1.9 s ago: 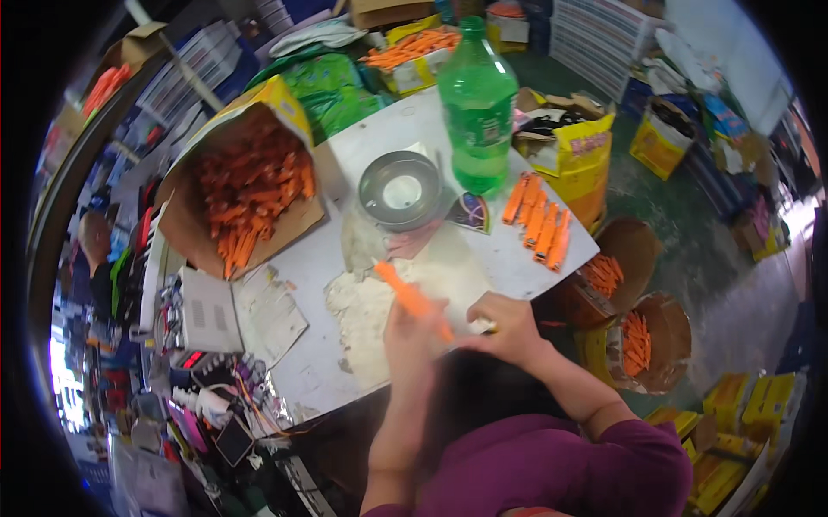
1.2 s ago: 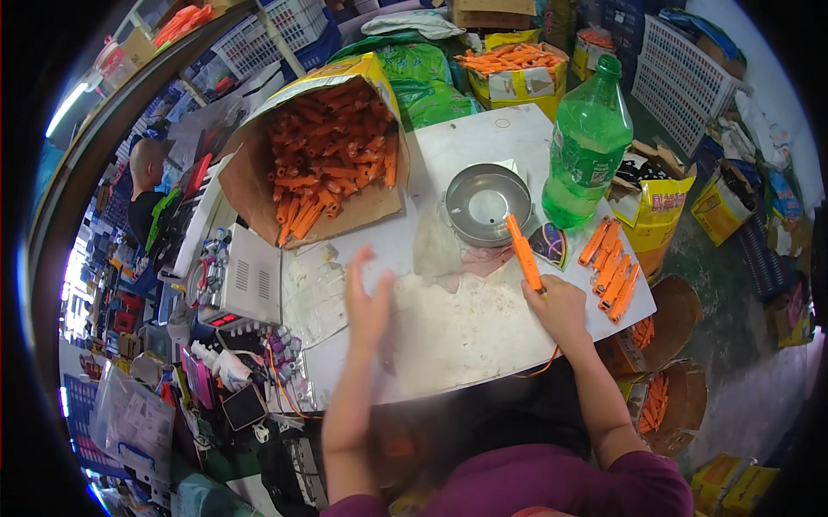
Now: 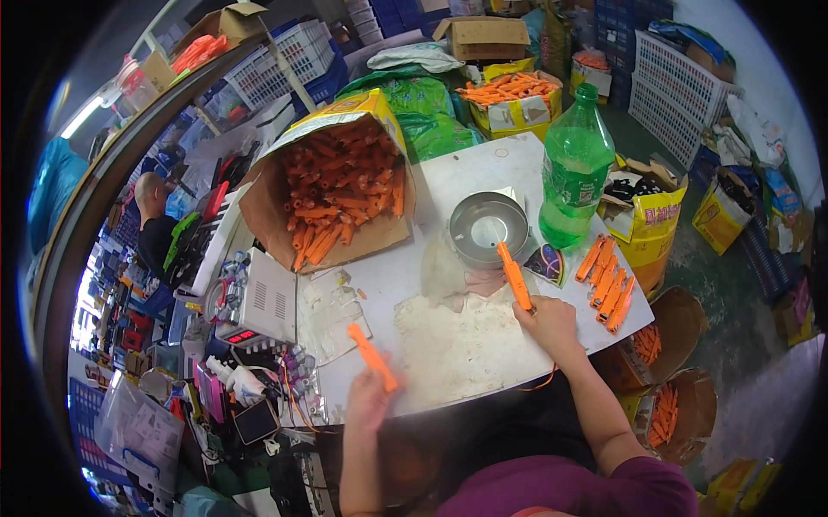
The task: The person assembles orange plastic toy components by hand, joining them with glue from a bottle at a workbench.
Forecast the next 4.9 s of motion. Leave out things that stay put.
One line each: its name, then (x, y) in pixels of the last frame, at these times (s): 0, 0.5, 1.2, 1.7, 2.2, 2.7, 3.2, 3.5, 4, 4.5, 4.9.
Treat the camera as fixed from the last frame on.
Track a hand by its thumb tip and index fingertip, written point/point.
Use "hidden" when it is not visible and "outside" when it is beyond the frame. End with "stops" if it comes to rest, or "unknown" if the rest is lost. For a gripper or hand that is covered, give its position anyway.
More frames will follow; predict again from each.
yellow connector with wire: (532, 310) (508, 336) (465, 378) (523, 321) (539, 311) (704, 345) (570, 348) (479, 355) (551, 356) (642, 383) (509, 364)
orange plastic toy component: (515, 277) (423, 375) hidden hidden hidden hidden hidden hidden hidden hidden hidden
orange plastic toy component: (373, 358) (464, 405) (422, 350) (499, 282) (518, 277) (733, 335) hidden hidden hidden hidden hidden
orange plastic toy component: hidden hidden hidden hidden hidden hidden (411, 306) (439, 319) (526, 306) hidden hidden
orange plastic toy component: hidden hidden hidden hidden hidden hidden (386, 297) (381, 317) (381, 317) (453, 318) (488, 355)
left hand: (373, 370)/(383, 353) (471, 427)/(476, 389) (442, 354)/(426, 339) (414, 287)/(389, 263) (345, 239)/(336, 241) (357, 246)/(343, 245) (408, 314)/(428, 299) (450, 334)/(450, 316) (471, 344)/(453, 315) (454, 326)/(456, 316) (475, 354)/(487, 345)
right hand: (516, 307)/(530, 312) (453, 388)/(450, 378) (448, 375)/(455, 365) (499, 318)/(514, 320) (522, 305)/(539, 310) (726, 338)/(710, 333) (579, 326)/(568, 338) (463, 359)/(477, 350) (535, 351)/(539, 352) (654, 368)/(644, 371) (493, 366)/(510, 353)

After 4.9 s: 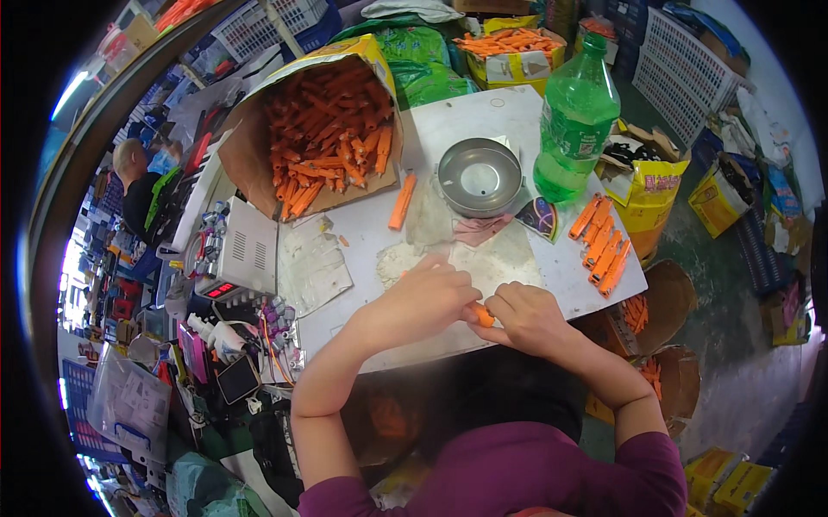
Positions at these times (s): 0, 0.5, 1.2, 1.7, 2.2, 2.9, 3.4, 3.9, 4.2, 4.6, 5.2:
yellow connector with wire: (497, 322) (514, 280) (519, 267) (517, 265) (516, 264) (528, 266) (609, 353) (505, 327) (487, 316) (504, 285) (532, 267)
orange plastic toy component: (476, 311) (481, 235) (502, 225) (501, 226) (499, 227) (510, 224) (699, 373) hidden hidden hidden hidden
orange plastic toy component: (402, 200) (402, 200) (381, 209) (421, 324) (441, 343) (455, 345) (521, 302) (470, 285) (439, 276) (471, 234) (502, 225)
left hand: (461, 309)/(475, 301) (452, 227)/(450, 201) (386, 223)/(380, 213) (424, 339)/(431, 318) (448, 356)/(452, 335) (459, 359)/(463, 338) (501, 318)/(504, 297) (491, 294)/(473, 277) (468, 286)/(449, 271) (450, 280)/(430, 258) (447, 296)/(446, 234)
right hand: (480, 323)/(498, 310) (496, 275)/(510, 277) (504, 262)/(520, 267) (501, 259)/(517, 264) (499, 258)/(516, 263) (512, 255)/(523, 268) (623, 336)/(612, 341) (491, 318)/(502, 318) (471, 310)/(482, 307) (488, 276)/(503, 280) (515, 257)/(531, 265)

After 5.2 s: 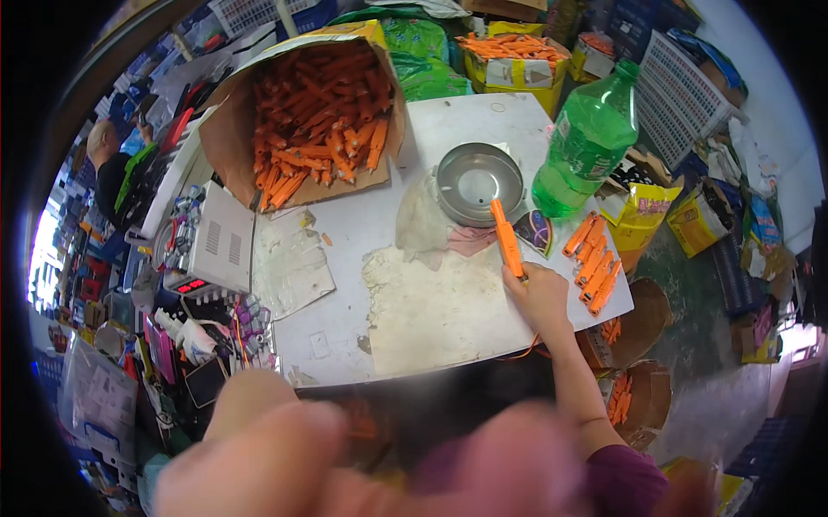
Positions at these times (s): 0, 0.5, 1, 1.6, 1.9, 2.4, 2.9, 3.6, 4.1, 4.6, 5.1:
yellow connector with wire: (524, 280) (518, 278) (527, 279) (618, 365) (473, 313) (472, 320) (514, 278) (514, 279) (537, 280) (579, 357) (471, 330)
orange plastic toy component: hidden hidden hidden (333, 151) (421, 264) (431, 274) (494, 232) (499, 240) (523, 233) hidden hidden
orange plastic toy component: hidden hidden hidden hidden hidden hidden hidden (323, 178) (365, 283) (440, 298) (438, 286)
left hand: (521, 346)/(570, 295) (246, 482)/(157, 480) (241, 462)/(247, 471) (359, 161)/(355, 152) (388, 238)/(410, 235) (399, 255)/(421, 250) (366, 193)/(355, 170) (307, 166)/(314, 165) (383, 294)/(370, 269) (459, 307)/(443, 270) (459, 292)/(437, 264)
right hand: (509, 270)/(523, 279) (501, 271)/(515, 277) (511, 274)/(522, 281) (640, 337)/(625, 350) (445, 319)/(467, 305) (442, 315)/(459, 307) (493, 270)/(507, 274) (499, 271)/(512, 279) (523, 267)/(524, 280) (587, 338)/(579, 341) (454, 318)/(467, 321)

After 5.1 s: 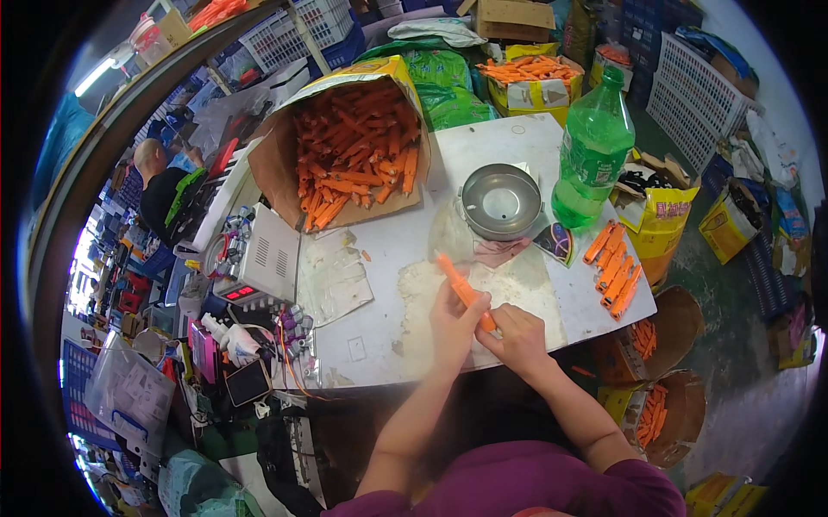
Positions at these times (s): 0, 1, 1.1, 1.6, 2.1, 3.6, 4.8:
yellow connector with wire: (497, 333) (628, 331) (637, 331) (656, 372) (519, 339) (691, 380) (508, 305)
orange plastic toy component: (466, 292) (589, 251) (671, 279) hidden hidden hidden hidden
orange plastic toy component: hidden hidden (372, 208) (407, 229) (473, 297) hidden hidden
orange plastic toy component: hidden hidden hidden hidden hidden (366, 237) (480, 258)
left hand: (484, 296)/(465, 273) (369, 197)/(368, 193) (361, 224)/(359, 220) (410, 236)/(399, 231) (489, 325)/(499, 319) (365, 237)/(355, 228) (495, 279)/(484, 261)
right hand: (481, 322)/(493, 324) (582, 283)/(581, 295) (649, 311)/(639, 316) (680, 353)/(664, 359) (496, 339)/(513, 330) (710, 364)/(700, 365) (490, 297)/(502, 297)

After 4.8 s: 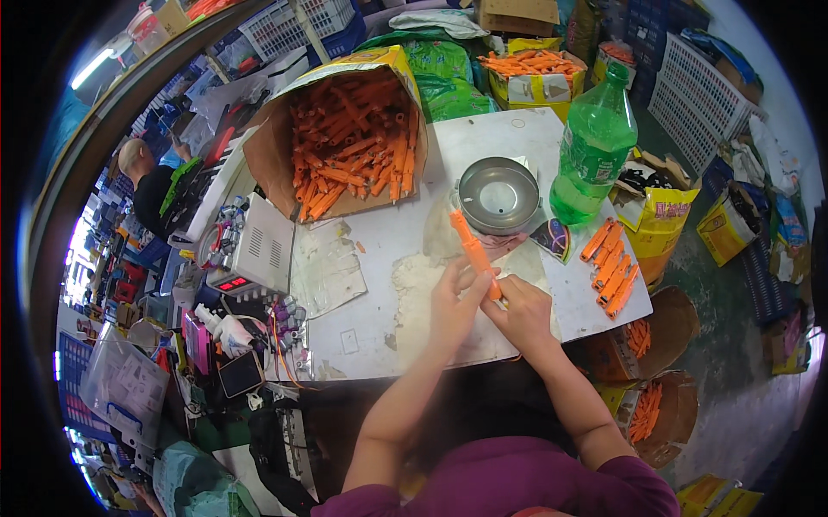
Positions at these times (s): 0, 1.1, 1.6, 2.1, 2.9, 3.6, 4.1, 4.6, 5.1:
yellow connector with wire: (502, 301) (563, 328) (678, 335) (494, 502) (492, 498) (566, 503) (532, 506) (483, 467) (472, 465)
orange plastic toy component: (475, 253) (546, 281) (705, 300) hidden hidden hidden hidden hidden hidden
orange plastic toy component: hidden hidden (365, 183) (486, 256) (495, 275) (634, 355) hidden hidden hidden
left hand: (489, 275)/(479, 256) (409, 159)/(395, 153) (366, 194)/(373, 189) (479, 274)/(491, 255) (489, 284)/(499, 266) (623, 375)/(636, 341) (595, 334)/(602, 282) (405, 184)/(387, 172) (369, 241)/(387, 226)
right hand: (484, 292)/(497, 292) (544, 316)/(557, 323) (701, 319)/(682, 319) (506, 467)/(415, 486) (484, 450)/(408, 477) (594, 464)/(502, 483) (529, 457)/(449, 481) (471, 418)/(398, 460) (462, 408)/(397, 459)

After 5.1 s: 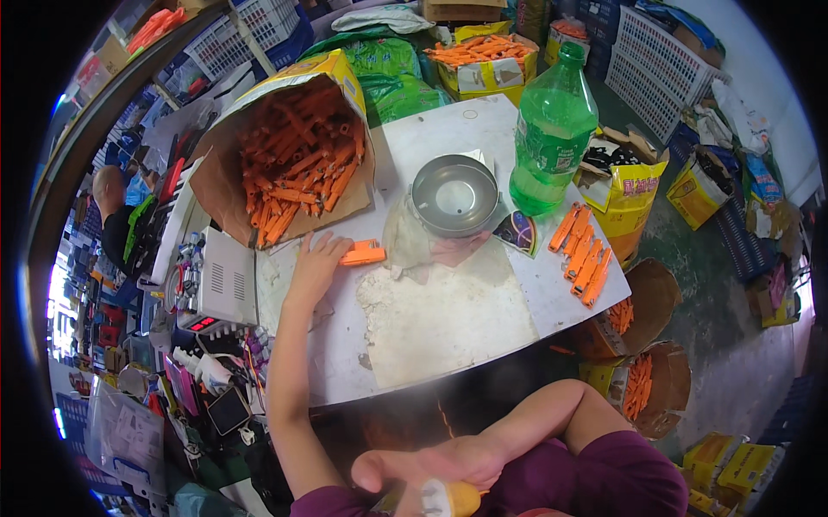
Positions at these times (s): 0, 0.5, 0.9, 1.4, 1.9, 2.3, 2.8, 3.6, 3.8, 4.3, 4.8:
yellow connector with wire: (452, 499) outside (499, 394) (484, 346) (502, 302) (507, 280) (513, 280) (485, 340) (472, 334) (513, 284) (655, 330)
orange plastic toy component: (361, 257) (362, 264) (405, 288) (426, 311) (471, 257) (485, 244) (487, 242) hidden hidden hidden hidden
orange plastic toy component: (361, 244) (348, 247) (348, 247) (348, 247) (348, 247) (346, 233) (378, 294) (443, 301) (430, 297) (487, 245) (686, 283)
left hand: (330, 259)/(346, 241) (361, 280)/(359, 257) (391, 294)/(396, 282) (437, 328)/(448, 330) (415, 290)/(425, 275) (376, 236)/(363, 244) (378, 312)/(382, 288) (469, 312)/(439, 274) (453, 305)/(428, 273) (360, 233)/(340, 208) (337, 205)/(326, 204)
right hand: (433, 448)/(379, 498) (443, 472)/outside (514, 354)/(472, 394) (452, 352)/(472, 337) (478, 299)/(492, 298) (491, 276)/(506, 280) (496, 274)/(508, 281) (464, 333)/(479, 327) (453, 327)/(465, 327) (496, 276)/(512, 282) (678, 306)/(661, 312)

